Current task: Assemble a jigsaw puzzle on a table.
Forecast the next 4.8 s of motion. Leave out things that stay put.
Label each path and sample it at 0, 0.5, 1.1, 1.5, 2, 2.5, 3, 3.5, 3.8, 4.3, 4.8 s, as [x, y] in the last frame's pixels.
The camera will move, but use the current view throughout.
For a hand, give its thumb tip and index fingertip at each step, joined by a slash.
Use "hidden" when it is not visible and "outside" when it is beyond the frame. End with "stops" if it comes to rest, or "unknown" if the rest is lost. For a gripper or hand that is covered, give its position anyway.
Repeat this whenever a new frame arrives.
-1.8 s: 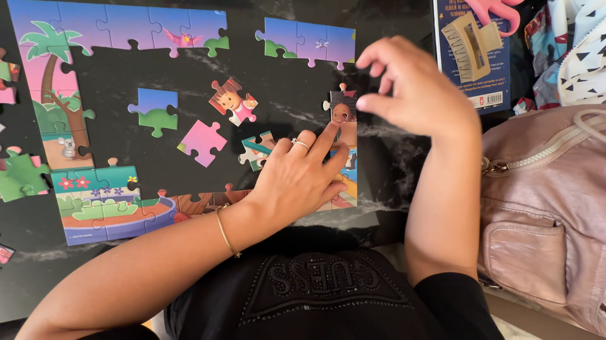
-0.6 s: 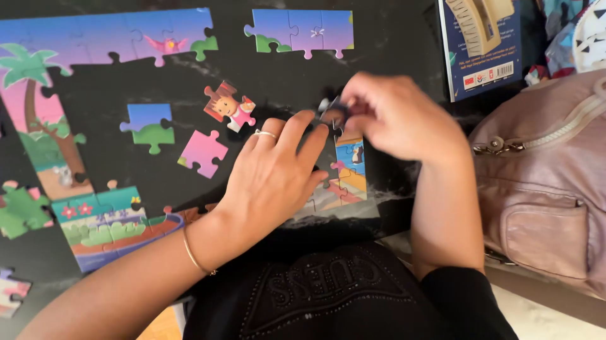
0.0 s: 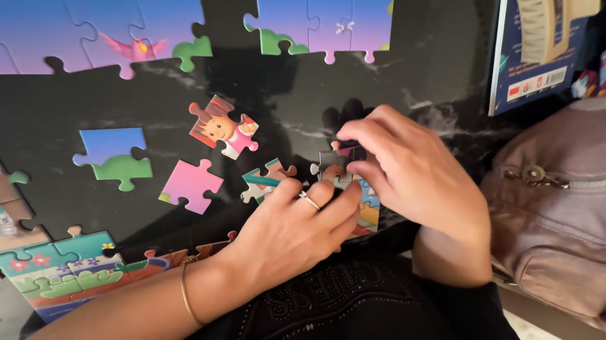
puzzle piece with dark-haired face: [334, 165] [331, 152] hidden hidden hidden hidden hidden hidden [383, 243] stops
left hand: [335, 231]/[346, 202] [334, 240]/[342, 169] [250, 233]/[248, 218] outside outside outside outside outside [195, 308]/[167, 299] [357, 261]/[367, 212] [374, 186]/[381, 102]
right hand: [351, 166]/[346, 136] [365, 168]/[371, 150] [292, 238]/[287, 206] outside outside outside outside [198, 246]/[208, 206] [387, 220]/[408, 199] [393, 216]/[401, 186] [442, 166]/[439, 123]

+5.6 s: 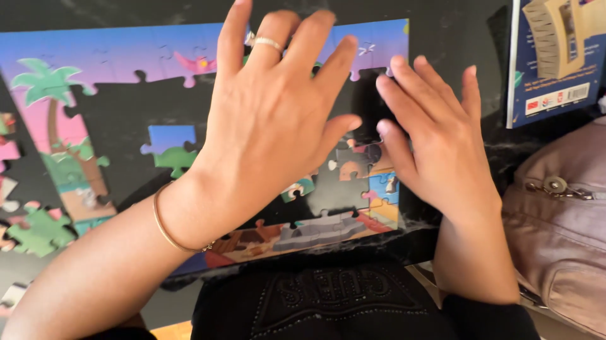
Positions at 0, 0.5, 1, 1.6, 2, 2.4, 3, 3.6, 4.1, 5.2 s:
pink edge puzzle piece: [238, 177] [238, 177] [238, 177] [265, 193] [341, 144] [365, 139] [375, 127] [371, 116] [369, 113] [378, 110]
puzzle piece with girl in pink: [260, 122] [260, 122] [262, 130] [267, 138] hidden hidden hidden hidden hidden hidden
left hand: [348, 123]/[346, 38] [241, 128]/[221, 76] [227, 204]/[216, 159] [240, 184]/[239, 177] [311, 150]/[319, 128] [341, 130]/[351, 129] [358, 115]/[375, 108] [335, 97]/[351, 82] [335, 98]/[354, 75] [169, 191]/[143, 152]
right hand: [390, 121]/[386, 80] [306, 193]/[296, 171] [299, 182]/[285, 156] [290, 198]/[272, 173] [354, 159]/[346, 133] [370, 146]/[374, 129] [387, 129]/[397, 107] [389, 114]/[390, 91] [382, 118]/[380, 93] [253, 183]/[242, 155]

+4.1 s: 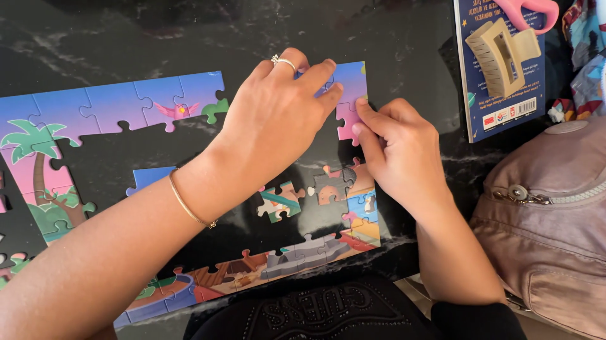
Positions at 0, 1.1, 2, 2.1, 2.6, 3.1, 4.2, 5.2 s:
pink edge puzzle piece: [349, 121] [354, 118] [354, 118] [354, 118] hidden hidden hidden [373, 115]
blue sky and green bush puzzle piece: [152, 178] [152, 178] [216, 175] [223, 167] [276, 83] [265, 86] [263, 96] [298, 93]
sky puzzle section with dragonfly: [331, 80] [331, 80] [331, 80] [331, 80] hidden hidden [301, 96] [347, 88]
left hand: [314, 109]/[330, 87] [164, 203]/[139, 168] [202, 174]/[185, 168] [197, 172]/[193, 154] [204, 147]/[215, 127] [222, 118]/[227, 88] [240, 115]/[250, 85] [252, 123]/[254, 104]
right hand: [362, 125]/[357, 102] [240, 192]/[228, 166] [239, 177]/[233, 161] [250, 170]/[244, 148] [287, 94]/[287, 57] [275, 95]/[268, 63] [295, 112]/[283, 86] [361, 139]/[357, 72]

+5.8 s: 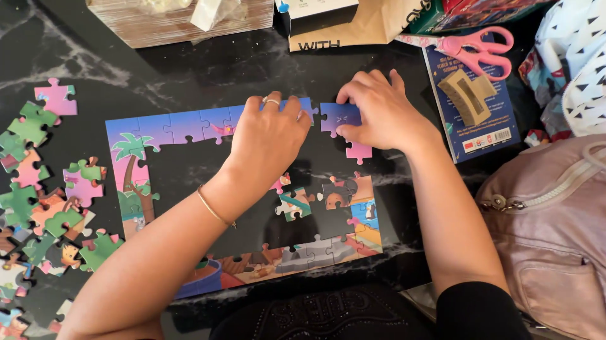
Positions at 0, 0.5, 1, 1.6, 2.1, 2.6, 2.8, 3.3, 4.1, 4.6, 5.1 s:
pink edge puzzle piece: [359, 149] [359, 149] [354, 145] [355, 138] [354, 137] [354, 139] [354, 143] [354, 146] [345, 133] stops
sky puzzle section with dragonfly: [339, 117] [327, 113] [327, 110] [331, 107] [329, 109] [330, 111] [329, 115] [328, 121] [322, 108] stops
left hand: [291, 128]/[292, 120] [298, 121]/[296, 123] [295, 121]/[294, 123] [303, 123]/[305, 121] [302, 124]/[307, 120] [317, 121]/[310, 121] [307, 122]/[315, 120] [305, 128]/[310, 128] [311, 124]/[305, 122] [134, 156]/[141, 126] [253, 170]/[260, 126]
right hand: [346, 133]/[346, 105] [342, 129]/[330, 102] [351, 136]/[343, 95] [346, 130]/[348, 94] [349, 128]/[339, 99] [352, 120]/[345, 97] [353, 124]/[347, 101] [353, 123]/[344, 108] [349, 124]/[340, 116] [345, 114]/[340, 90] [343, 140]/[326, 96]

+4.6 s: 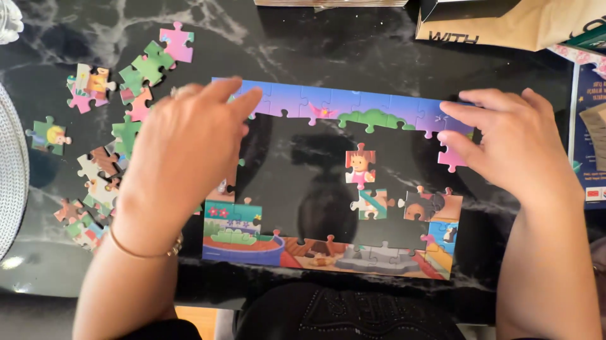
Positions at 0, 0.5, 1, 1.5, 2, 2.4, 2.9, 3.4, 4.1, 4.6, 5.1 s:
orange and green puzzle piece: [149, 164] [149, 164] [149, 164] [149, 164] [154, 164] [159, 163] [165, 165] [176, 157] stops
green puzzle piece with pink tab: hidden [178, 211] [178, 211] [178, 211] [178, 211] [178, 211] [178, 211] [173, 215] [182, 152] [185, 164] [163, 199]
puzzle piece with black-haired boy: [149, 208] [149, 208] [149, 208] [149, 208] [149, 208] [149, 208] [149, 208] [149, 208] [142, 203] [85, 183] [136, 230]
dark green puzzle piece: hidden hidden hidden hidden outside outside outside outside [88, 205] [89, 173] [105, 175]
left hand: [234, 126]/[250, 98] [334, 170]/[357, 127] [307, 194]/[319, 140] [122, 190]/[111, 165] [73, 202]/[54, 171] [57, 220]/[53, 185] [88, 220]/[51, 190] [135, 210]/[88, 187] [138, 205]/[98, 186] [45, 188]/[42, 184] [30, 220]/[4, 203]
right hand: [446, 136]/[448, 109] [432, 162]/[430, 111] [398, 162]/[385, 120] [266, 192]/[241, 154] [153, 193]/[130, 173] [166, 173]/[146, 156] [174, 187]/[152, 167] [179, 238]/[148, 206] [178, 174]/[148, 147] [181, 187]/[158, 163] [159, 222]/[146, 201]

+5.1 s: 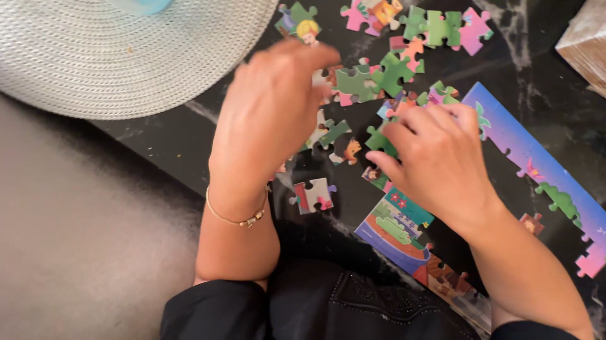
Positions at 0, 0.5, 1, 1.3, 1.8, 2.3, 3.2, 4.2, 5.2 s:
green puzzle piece with pink tab: [383, 140] hidden hidden hidden [395, 144] stops
light grey and green puzzle piece: [317, 130] [317, 130] [313, 127] [316, 127] [354, 118] [354, 118] [354, 118] [354, 118] hidden
left hand: [322, 87]/[330, 58] [280, 68]/[275, 56] [273, 73]/[264, 74] [271, 72]/[263, 75] [263, 68]/[257, 50] [254, 62]/[251, 64] [316, 104]/[340, 65] [346, 101]/[346, 76] [411, 118]/[428, 88]
right hand: [374, 159]/[388, 136] [315, 159]/[311, 121] [319, 158]/[318, 109] [323, 148]/[322, 110] [284, 175]/[281, 128] [335, 156]/[334, 151] [402, 149]/[414, 110] [372, 122]/[413, 49] [443, 156]/[469, 100]

